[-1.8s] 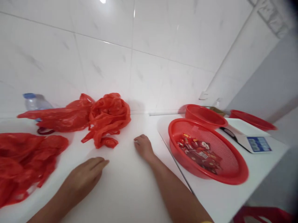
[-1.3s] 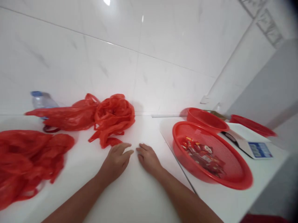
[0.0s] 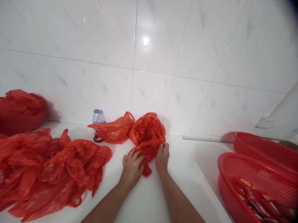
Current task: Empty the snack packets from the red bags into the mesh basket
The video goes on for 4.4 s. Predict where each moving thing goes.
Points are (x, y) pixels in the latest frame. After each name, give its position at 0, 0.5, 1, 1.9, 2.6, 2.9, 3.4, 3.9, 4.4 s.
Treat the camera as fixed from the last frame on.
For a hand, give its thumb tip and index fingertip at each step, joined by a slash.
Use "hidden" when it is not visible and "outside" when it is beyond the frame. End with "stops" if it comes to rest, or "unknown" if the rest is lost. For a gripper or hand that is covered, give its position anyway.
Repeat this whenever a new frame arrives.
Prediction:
red plastic bag: (148, 149) (157, 149) (159, 153) (161, 163) (159, 169) (159, 166) (164, 166) (161, 183) (161, 176)
red plastic bag: hidden (143, 161) (143, 156) (122, 157) stops
left hand: (141, 164)/(146, 157) (139, 156)/(142, 152) (142, 154)/(140, 144) (151, 165)/(151, 164) (156, 169)/(157, 164) (157, 172)/(157, 164) (144, 160)/(145, 160) (150, 176)/(149, 162) (146, 168)/(146, 164)
right hand: (162, 144)/(160, 146) (173, 148)/(170, 149) unknown

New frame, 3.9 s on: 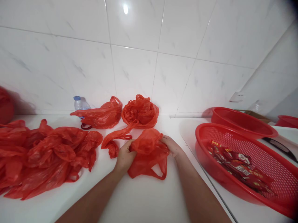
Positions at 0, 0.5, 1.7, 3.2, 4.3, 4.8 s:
red plastic bag: (149, 152) (147, 147) (151, 154) (141, 150) (153, 153) (153, 153)
left hand: (139, 149)/(137, 139) (135, 143)/(135, 141) (145, 158)/(141, 149) unknown
right hand: (159, 137)/(158, 138) (165, 129)/(164, 131) (162, 161)/(157, 147) (167, 150)/(159, 146) unknown

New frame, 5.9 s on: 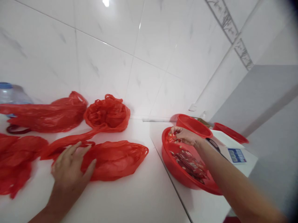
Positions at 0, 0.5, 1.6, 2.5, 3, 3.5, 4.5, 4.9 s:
red plastic bag: (115, 160) (108, 163) (115, 159) (115, 163) (118, 159) (116, 159) (119, 143) (117, 147)
small red snack packets: (172, 138) (117, 157) (112, 162) (113, 164) (116, 158) (117, 158) hidden hidden
left hand: (93, 157)/(88, 147) (85, 159)/(82, 145) (83, 157)/(82, 147) (92, 161)/(87, 159) (91, 155)/(92, 154) (91, 157)/(87, 154) (90, 125)/(79, 130) (89, 113)/(84, 124)
right hand: (173, 140)/(173, 134) (123, 162)/(117, 160) (141, 150)/(142, 143) (142, 149)/(146, 149) (147, 149)/(146, 150) (142, 149)/(145, 147) (158, 123)/(160, 125) (154, 122)/(156, 117)

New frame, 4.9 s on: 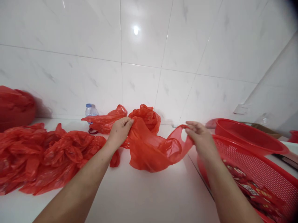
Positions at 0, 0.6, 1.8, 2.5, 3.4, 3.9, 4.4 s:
red plastic bag: (154, 151) (166, 148) (150, 150) (150, 159) (146, 167) (148, 167) (149, 166)
left hand: (133, 121)/(130, 130) (130, 142)/(131, 130) (138, 144)/(142, 143) (141, 150)/(142, 149) unknown
right hand: (187, 129)/(189, 124) (192, 149)/(205, 137) (173, 147)/(167, 140) (173, 138)/(174, 147) (152, 147)/(147, 146) (153, 143)/(153, 146) (156, 146)/(155, 144)

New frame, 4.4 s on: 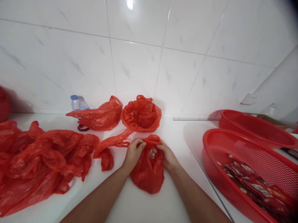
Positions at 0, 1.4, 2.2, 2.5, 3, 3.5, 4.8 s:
red plastic bag: (148, 167) (155, 164) (162, 166) (164, 160) (161, 163) (157, 160) (118, 152)
left hand: (146, 143)/(145, 145) (147, 145)/(146, 146) (179, 202)/(178, 207) (173, 191)/(169, 179) (156, 160)/(161, 150) (150, 155)/(155, 143) (117, 154)/(119, 144)
right hand: (157, 144)/(155, 142) (165, 141)/(163, 139) (172, 141)/(170, 139) (176, 137)/(175, 138) (167, 142)/(164, 145) (164, 143)/(165, 147) (162, 144)/(160, 146)

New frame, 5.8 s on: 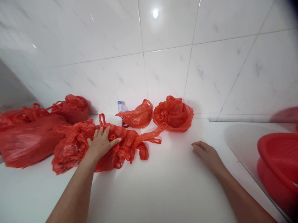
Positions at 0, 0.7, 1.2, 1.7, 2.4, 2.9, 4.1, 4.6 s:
red plastic bag: (146, 140) (163, 149) (170, 150) (179, 148) (179, 149) (174, 164) (177, 153) (177, 150)
left hand: (120, 137)/(111, 127) (160, 140)/(162, 139) (158, 141)/(160, 142) (164, 150)/(161, 140) (176, 175)/(177, 173) (177, 162)/(173, 153) (160, 149)/(162, 148) (158, 144)/(155, 147)
right hand: (194, 145)/(193, 147) (181, 151)/(180, 153) (185, 150)/(184, 152) (204, 141)/(204, 146) (181, 151)/(183, 150) (175, 158)/(174, 154) (205, 138)/(207, 131) (185, 152)/(185, 151)

